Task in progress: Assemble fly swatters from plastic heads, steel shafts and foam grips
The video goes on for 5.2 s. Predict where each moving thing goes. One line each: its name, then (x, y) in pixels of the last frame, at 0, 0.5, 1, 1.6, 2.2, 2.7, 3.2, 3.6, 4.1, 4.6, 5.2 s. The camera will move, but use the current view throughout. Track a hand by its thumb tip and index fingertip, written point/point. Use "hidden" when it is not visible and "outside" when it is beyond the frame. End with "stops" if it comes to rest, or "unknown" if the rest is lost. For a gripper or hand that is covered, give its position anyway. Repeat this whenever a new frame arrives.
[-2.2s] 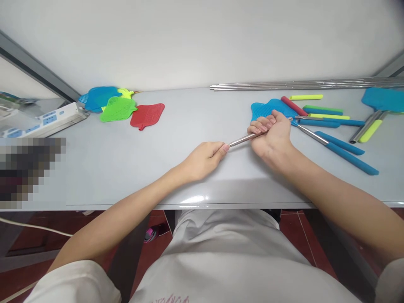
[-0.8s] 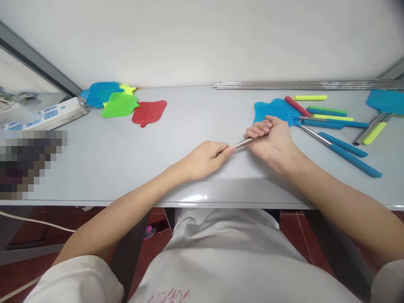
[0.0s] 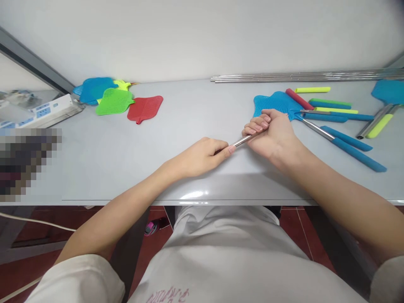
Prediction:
steel telescopic shaft: (249, 138) (248, 140) (248, 139) (248, 139) (249, 137) (248, 137) (248, 138) (246, 140) (242, 145) (239, 150) (238, 153)
left hand: (238, 149)/(218, 161) (237, 152)/(217, 161) (238, 152)/(217, 162) (238, 151)/(217, 161) (237, 149)/(218, 160) (238, 151)/(217, 160) (238, 152)/(217, 161) (238, 155)/(218, 163) (237, 159)/(218, 164) (236, 156)/(220, 165) (237, 155)/(221, 165)
right hand: (261, 111)/(270, 122) (257, 113)/(266, 124) (257, 113)/(266, 124) (258, 113)/(267, 123) (262, 111)/(271, 120) (261, 112)/(270, 121) (261, 113)/(269, 121) (257, 115)/(267, 123) (250, 120)/(260, 127) (244, 124)/(255, 130) (241, 125)/(253, 132)

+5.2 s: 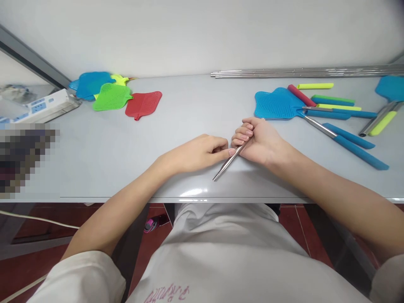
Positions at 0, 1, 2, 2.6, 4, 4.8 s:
steel telescopic shaft: (238, 151) (243, 142) (243, 142) (239, 150) (236, 156) (236, 156)
right hand: (241, 121)/(253, 129) (253, 114)/(263, 122) (252, 116)/(262, 122) (243, 122)/(256, 128) (237, 126)/(250, 132) (235, 125)/(250, 133)

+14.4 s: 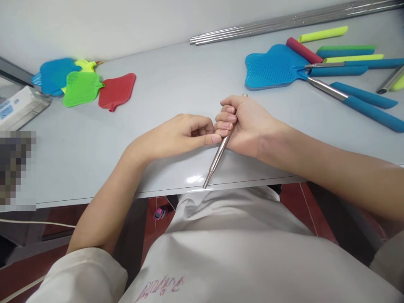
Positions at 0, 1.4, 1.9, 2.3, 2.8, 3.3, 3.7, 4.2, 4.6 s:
steel telescopic shaft: (225, 141) (224, 146) (230, 120) (238, 105) (236, 111) (237, 109) (237, 107) (239, 106) (238, 104)
red plastic swatter head: (117, 91) (117, 91) (117, 91) (117, 91) (117, 91) (117, 91) (116, 91) (129, 98) (144, 86)
right hand: (219, 102)/(234, 112) (216, 106)/(233, 115) (247, 78)/(255, 96) (263, 69)/(266, 86) (275, 59)/(264, 93) (258, 75)/(261, 93) (257, 77)/(261, 91) (260, 77)/(264, 89) (261, 78)/(269, 85)

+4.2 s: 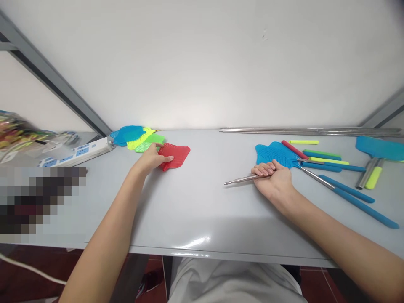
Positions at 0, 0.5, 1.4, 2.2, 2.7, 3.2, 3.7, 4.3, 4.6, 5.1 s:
steel telescopic shaft: (256, 177) (254, 175) (244, 158) (243, 160) (246, 161) (246, 163) stops
red plastic swatter head: (174, 156) (192, 155) (197, 145) (200, 146) (198, 145) (205, 148) (196, 148) (203, 148) stops
left hand: (176, 158)/(164, 148) (188, 153)/(185, 154) (197, 152)/(199, 147) (199, 152)/(203, 148) (197, 151)/(200, 147) (203, 154)/(207, 150) (196, 153)/(199, 147) (202, 154)/(206, 149) (200, 153)/(203, 147) (202, 154)/(206, 148)
right hand: (270, 161)/(275, 170) (272, 162)/(278, 168) (262, 160)/(254, 154) (260, 164)/(256, 159) (263, 165)/(260, 161) stops

